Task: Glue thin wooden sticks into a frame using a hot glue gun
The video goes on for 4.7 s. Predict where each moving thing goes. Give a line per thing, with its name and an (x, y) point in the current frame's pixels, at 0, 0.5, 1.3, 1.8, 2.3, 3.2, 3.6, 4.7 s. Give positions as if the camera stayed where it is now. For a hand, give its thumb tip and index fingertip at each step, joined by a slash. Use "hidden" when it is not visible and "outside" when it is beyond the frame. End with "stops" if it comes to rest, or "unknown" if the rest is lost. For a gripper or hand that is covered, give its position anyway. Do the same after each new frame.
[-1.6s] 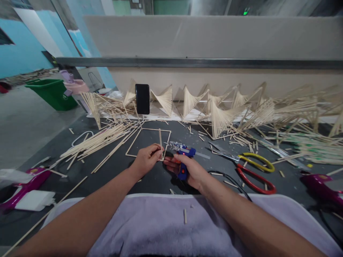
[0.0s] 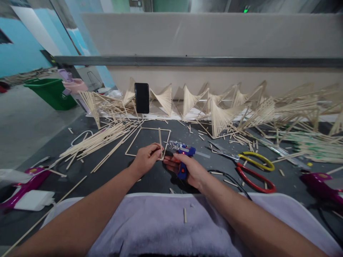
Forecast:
blue hot glue gun: (183, 156) (183, 156) (192, 150) (203, 143) (198, 146) (190, 149) (191, 149) (193, 147)
left hand: (161, 151)/(164, 154) (161, 151)/(164, 153) (149, 151)/(156, 145) (125, 134)/(123, 139) (147, 152)/(149, 151) (162, 162)/(161, 161) (131, 136)/(133, 136) (142, 128)/(141, 128)
right hand: (175, 155)/(172, 156) (175, 155)/(172, 156) (184, 149)/(182, 150) (196, 140)/(195, 142) (189, 145)/(187, 147) (181, 149)/(180, 149) (183, 149)/(182, 149) (184, 146)/(183, 145)

